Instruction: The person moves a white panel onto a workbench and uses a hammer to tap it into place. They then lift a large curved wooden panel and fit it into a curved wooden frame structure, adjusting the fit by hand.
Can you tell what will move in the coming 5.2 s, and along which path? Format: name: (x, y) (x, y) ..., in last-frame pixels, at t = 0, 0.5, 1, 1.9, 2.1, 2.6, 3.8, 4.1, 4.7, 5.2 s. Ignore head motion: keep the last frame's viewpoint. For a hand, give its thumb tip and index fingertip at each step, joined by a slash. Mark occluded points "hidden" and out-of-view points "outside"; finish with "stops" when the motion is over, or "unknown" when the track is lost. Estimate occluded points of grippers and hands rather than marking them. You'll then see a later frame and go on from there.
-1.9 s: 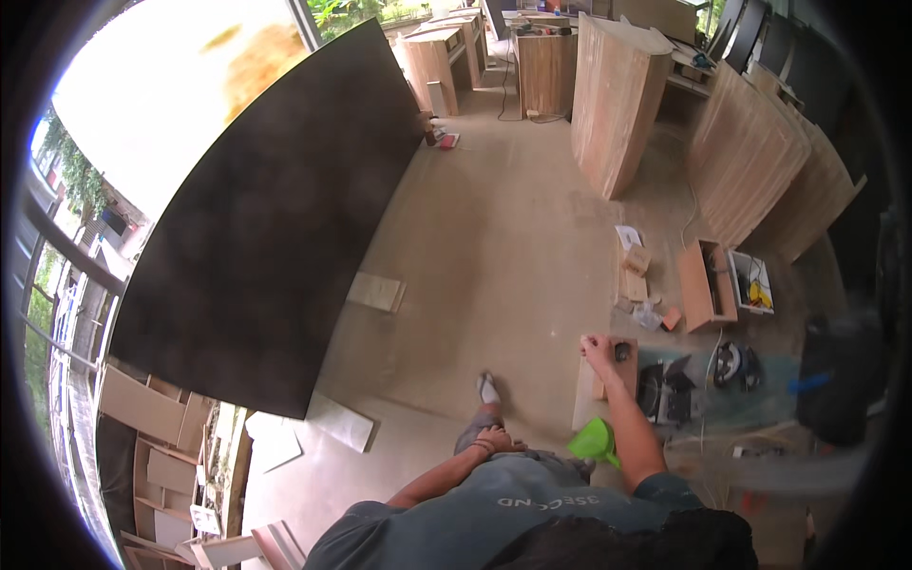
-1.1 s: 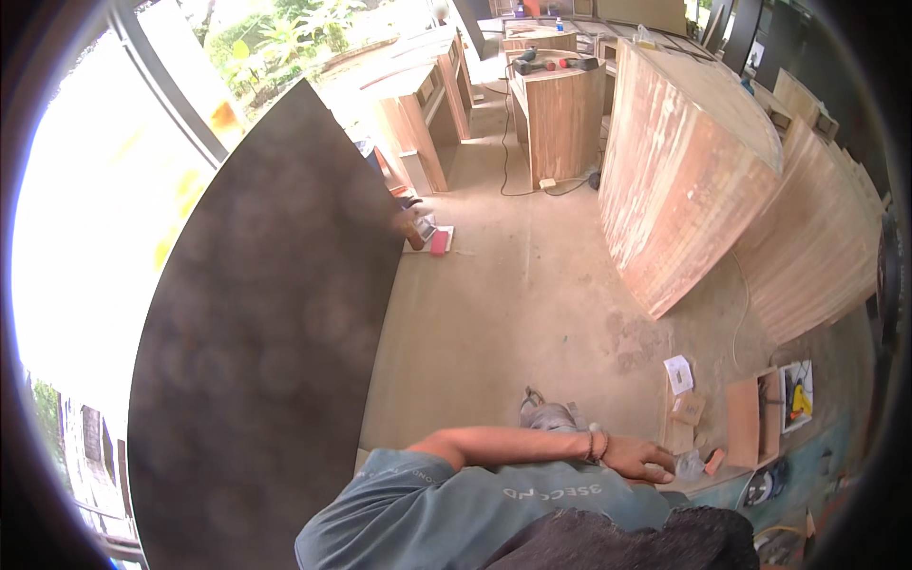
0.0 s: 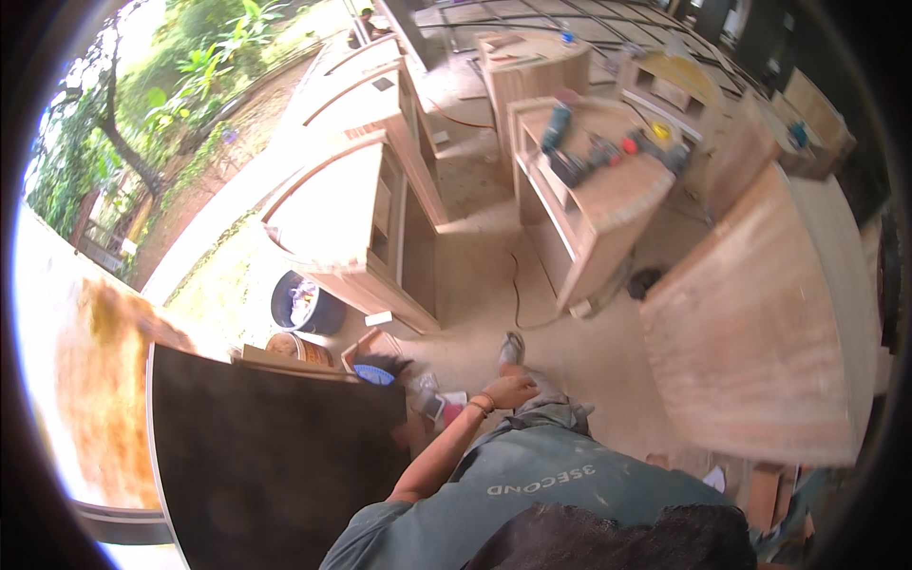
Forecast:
red utility knife: hidden (510, 57) (510, 57) (521, 66) (517, 64) (508, 65) (569, 198) (527, 318) (479, 544) outside
left hand: (537, 395)/(535, 391) (499, 192)/(498, 201) (497, 76)/(494, 75) (521, 75)/(518, 71) (515, 69)/(516, 68) (503, 69)/(502, 71) (551, 208)/(554, 226) (535, 317)/(505, 319) (556, 511)/(556, 503) outside
right hand: (633, 445)/(635, 450) (512, 193)/(511, 195) (521, 132)/(521, 138) (536, 141)/(537, 149) (529, 141)/(531, 149) (511, 136)/(517, 143) (569, 204)/(565, 206) (526, 341)/(536, 328) (483, 534)/(477, 527) (452, 536)/(447, 530)

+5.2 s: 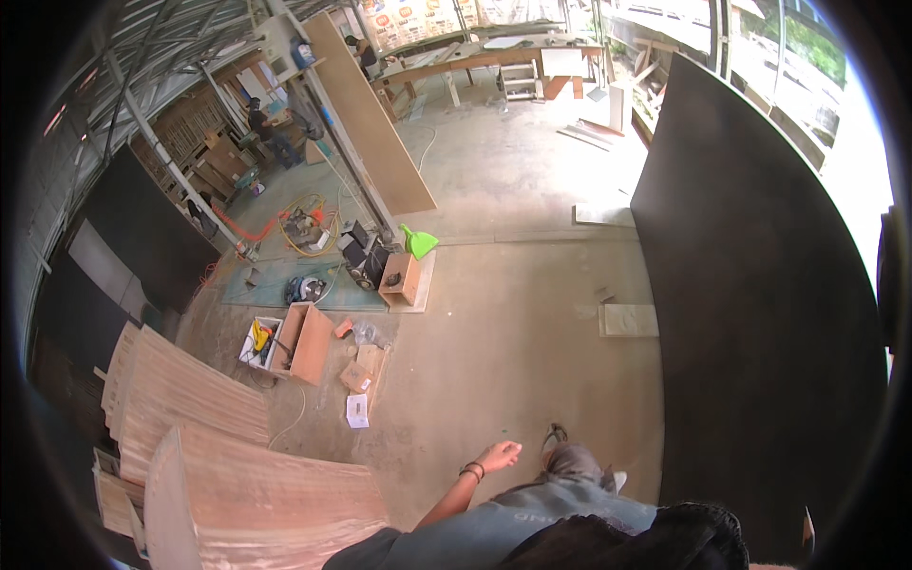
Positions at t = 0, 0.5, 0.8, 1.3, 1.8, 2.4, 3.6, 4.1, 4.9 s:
red utility knife: (601, 382) (574, 236) (573, 248) (541, 160) (483, 200) (383, 277) outside hidden hidden
left hand: (518, 448)/(517, 450) (466, 374)/(466, 382) (468, 261)/(466, 271) (466, 181)/(468, 190) (470, 237)/(474, 243) (487, 312)/(493, 313) outside outside unknown
right hand: (628, 519)/(631, 519) (571, 239)/(577, 246) (568, 243)/(574, 257) (536, 161)/(540, 169) (460, 152)/(468, 151) (375, 289)/(382, 287) outside unknown

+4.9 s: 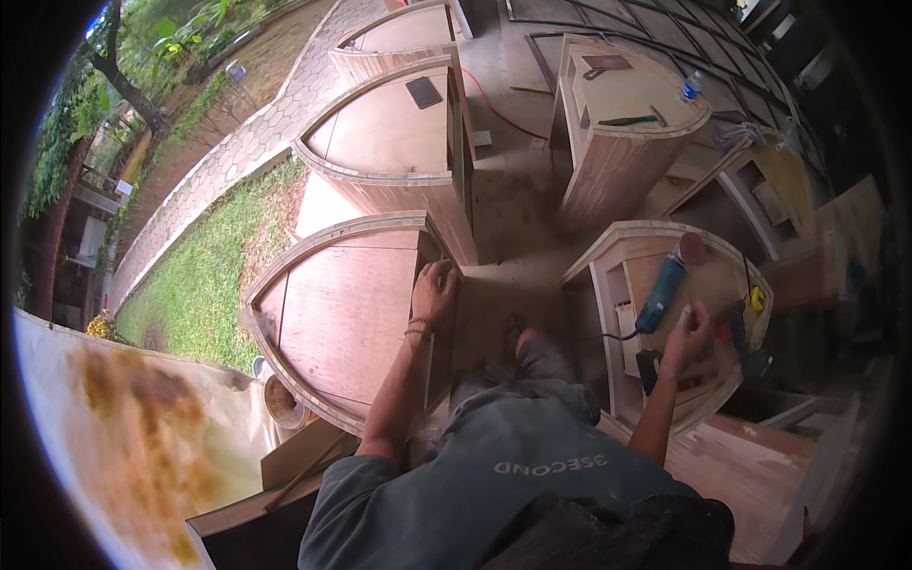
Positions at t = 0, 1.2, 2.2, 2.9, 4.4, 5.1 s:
hammer with green and black handle: (631, 120) (651, 139) (372, 425) outside outside outside
left hand: (454, 272)/(450, 263) (458, 182)/(437, 168) (467, 490)/(463, 489) (569, 542)/(571, 532) outside outside
right hand: (689, 309)/(697, 304) (655, 128)/(661, 136) (375, 429)/(390, 415) outside outside outside

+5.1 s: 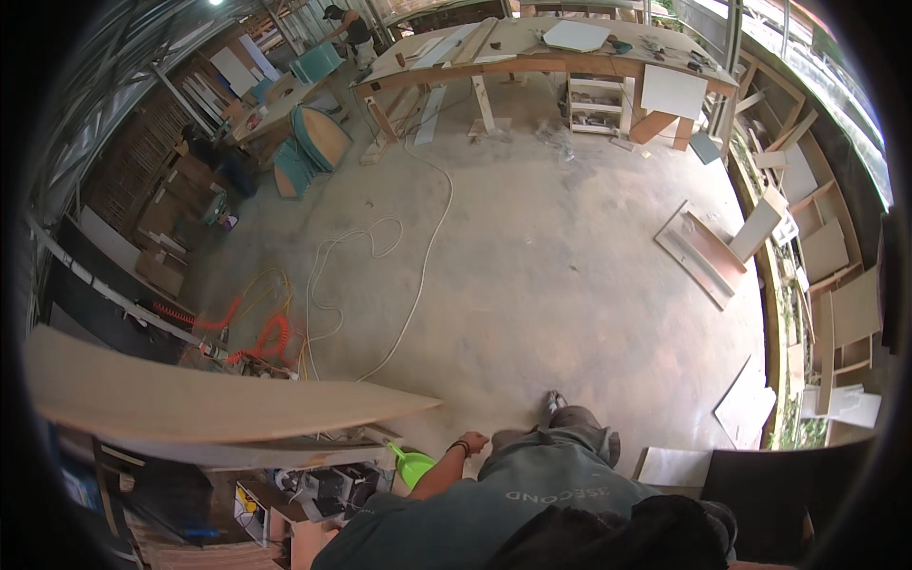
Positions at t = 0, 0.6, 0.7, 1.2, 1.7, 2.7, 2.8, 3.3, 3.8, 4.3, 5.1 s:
hammer with green and black handle: (613, 384) (583, 231) (576, 253) (540, 126) (511, 55) (511, 43) (513, 42) (507, 47) (484, 51) (463, 52) (436, 39)
teal utility knife: hidden hidden hidden (457, 40) (457, 40) (458, 41) (457, 41) (417, 50) stops
black tape measure: (496, 46) (496, 46) (496, 46) (496, 46) (496, 46) (508, 46) (512, 44) (526, 36) stops
long white laminate strip: (445, 46) (445, 46) (445, 46) (445, 46) (445, 46) (445, 46) (445, 46) (445, 46) (446, 45) (450, 45) (426, 28)
left hand: (487, 434)/(483, 437) (462, 294)/(459, 304) (450, 245)/(447, 254) (455, 165)/(454, 175) (446, 85)/(447, 90) (456, 47)/(455, 47) (456, 47)/(455, 47) (424, 58)/(418, 56) (424, 64)/(413, 68) (427, 66)/(419, 73) (401, 38)/(402, 42)
right hand: (610, 474)/(609, 481) (581, 239)/(584, 246) (571, 255)/(574, 262) (543, 188)/(546, 194) (505, 57)/(508, 59) (505, 45)/(511, 42) (508, 44)/(514, 41) (503, 48)/(507, 47) (480, 51)/(485, 53) (459, 51)/(463, 55) (431, 39)/(432, 41)

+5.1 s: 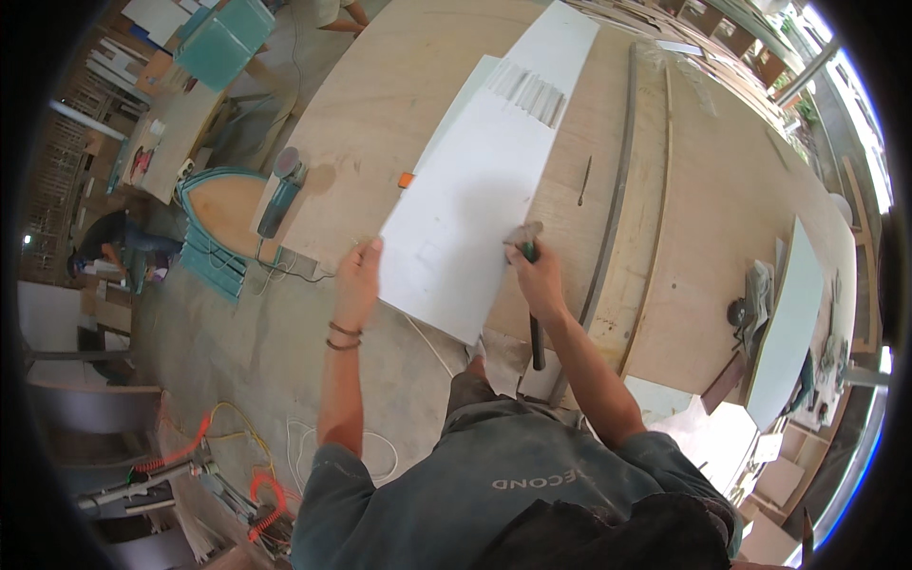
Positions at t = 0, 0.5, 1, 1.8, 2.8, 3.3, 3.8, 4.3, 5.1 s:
hammer with green and black handle: (532, 264) (498, 232) (630, 422) (633, 402) (700, 397) (664, 368) (661, 371) (739, 211) (704, 119)
long white laminate strip: (499, 142) (427, 89) (441, 83) stops
large wooden T-square jig: (637, 221) (637, 221) (637, 221) (627, 246) (663, 284) (668, 274) (666, 277) (673, 254) (678, 243)
left hand: (376, 239)/(383, 259) (291, 162)/(296, 169) (364, 192)/(386, 202) (540, 347)/(517, 353) (679, 435)/(675, 415) (679, 430)/(667, 419) (674, 429)/(664, 420) (677, 424)/(660, 422) (672, 420)/(661, 426)
right hand: (511, 250)/(510, 252) (468, 219)/(468, 220) (621, 412)/(622, 420) (609, 379)/(615, 374) (694, 406)/(691, 404) (674, 383)/(678, 373) (670, 388)/(672, 381) (730, 241)/(728, 237) (709, 147)/(707, 136)

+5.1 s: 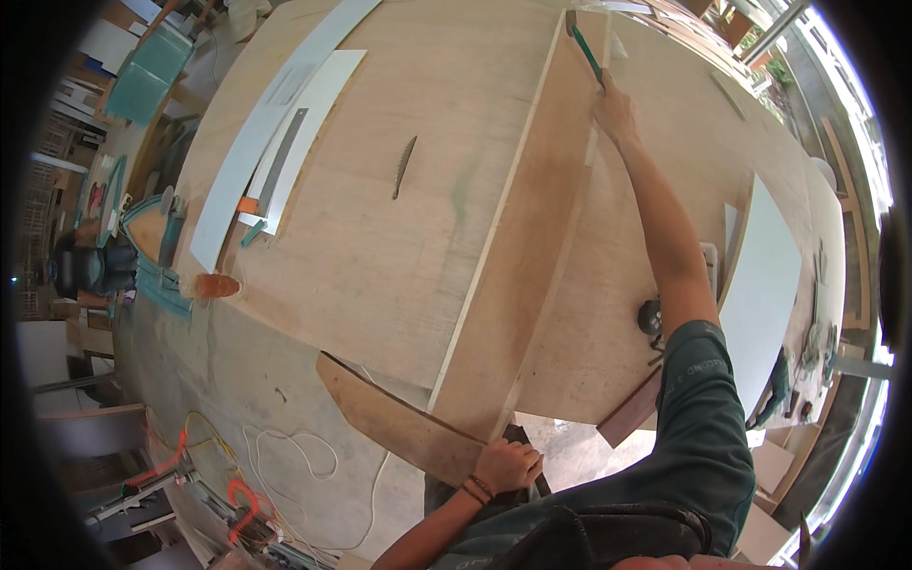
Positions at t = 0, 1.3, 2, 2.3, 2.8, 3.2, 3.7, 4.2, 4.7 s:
hammer with green and black handle: (589, 56) (661, 204) (661, 204) (661, 204) (661, 204) (661, 204) (661, 204) hidden hidden
large wooden T-square jig: (530, 228) (422, 318) (507, 323) (568, 319) (610, 313) (695, 313) stops
white panel with angled corners: (760, 292) (760, 292) (760, 292) (760, 292) (732, 332) (710, 318) (724, 342) (767, 307) (777, 166)
left hand: (542, 459)/(527, 464) (339, 408)/(317, 408) (427, 436)/(421, 424) (460, 423)/(453, 409) (484, 400)/(479, 388) (482, 411)/(440, 421) (652, 423)/(639, 403) (781, 428)/(829, 408) (828, 312)/(833, 269)
right hand: (599, 90)/(599, 77) (480, 319)/(492, 297) (511, 413)/(539, 397) (549, 419)/(570, 409) (702, 433)/(710, 432) (727, 420)/(720, 430) (758, 436)/(743, 433) (840, 441)/(829, 424) unknown

